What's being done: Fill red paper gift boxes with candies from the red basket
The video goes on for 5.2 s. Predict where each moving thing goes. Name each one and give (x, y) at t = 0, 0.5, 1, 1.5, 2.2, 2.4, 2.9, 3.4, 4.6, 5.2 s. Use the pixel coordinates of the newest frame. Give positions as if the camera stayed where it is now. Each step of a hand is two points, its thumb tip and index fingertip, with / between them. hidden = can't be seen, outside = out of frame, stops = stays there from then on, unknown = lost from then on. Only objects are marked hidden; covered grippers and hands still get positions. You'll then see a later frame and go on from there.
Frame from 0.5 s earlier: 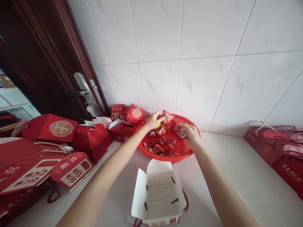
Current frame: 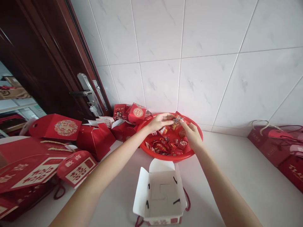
large red snack packet: (178, 120) (187, 124) (189, 123) (187, 127) (195, 125) (200, 123) (199, 123) (197, 123) (183, 128) (183, 129)
red candy with yellow label: hidden hidden hidden hidden hidden hidden hidden (179, 138) (171, 134) (155, 182)
left hand: (175, 123)/(175, 119) (159, 153)/(163, 150) (166, 135)/(167, 137) (169, 117)/(169, 119) (183, 126)/(187, 128) (179, 127)/(183, 129) (170, 151)/(174, 152) (176, 139)/(181, 132) (171, 130)/(171, 124) (165, 175)/(173, 177)
right hand: (180, 118)/(178, 123) (188, 118)/(190, 123) (189, 117)/(190, 122) (187, 118)/(185, 120) (188, 120)/(188, 118) (193, 119)/(195, 116) (192, 119)/(192, 115) (189, 121)/(189, 118) (174, 133)/(175, 126) (175, 131)/(175, 128)

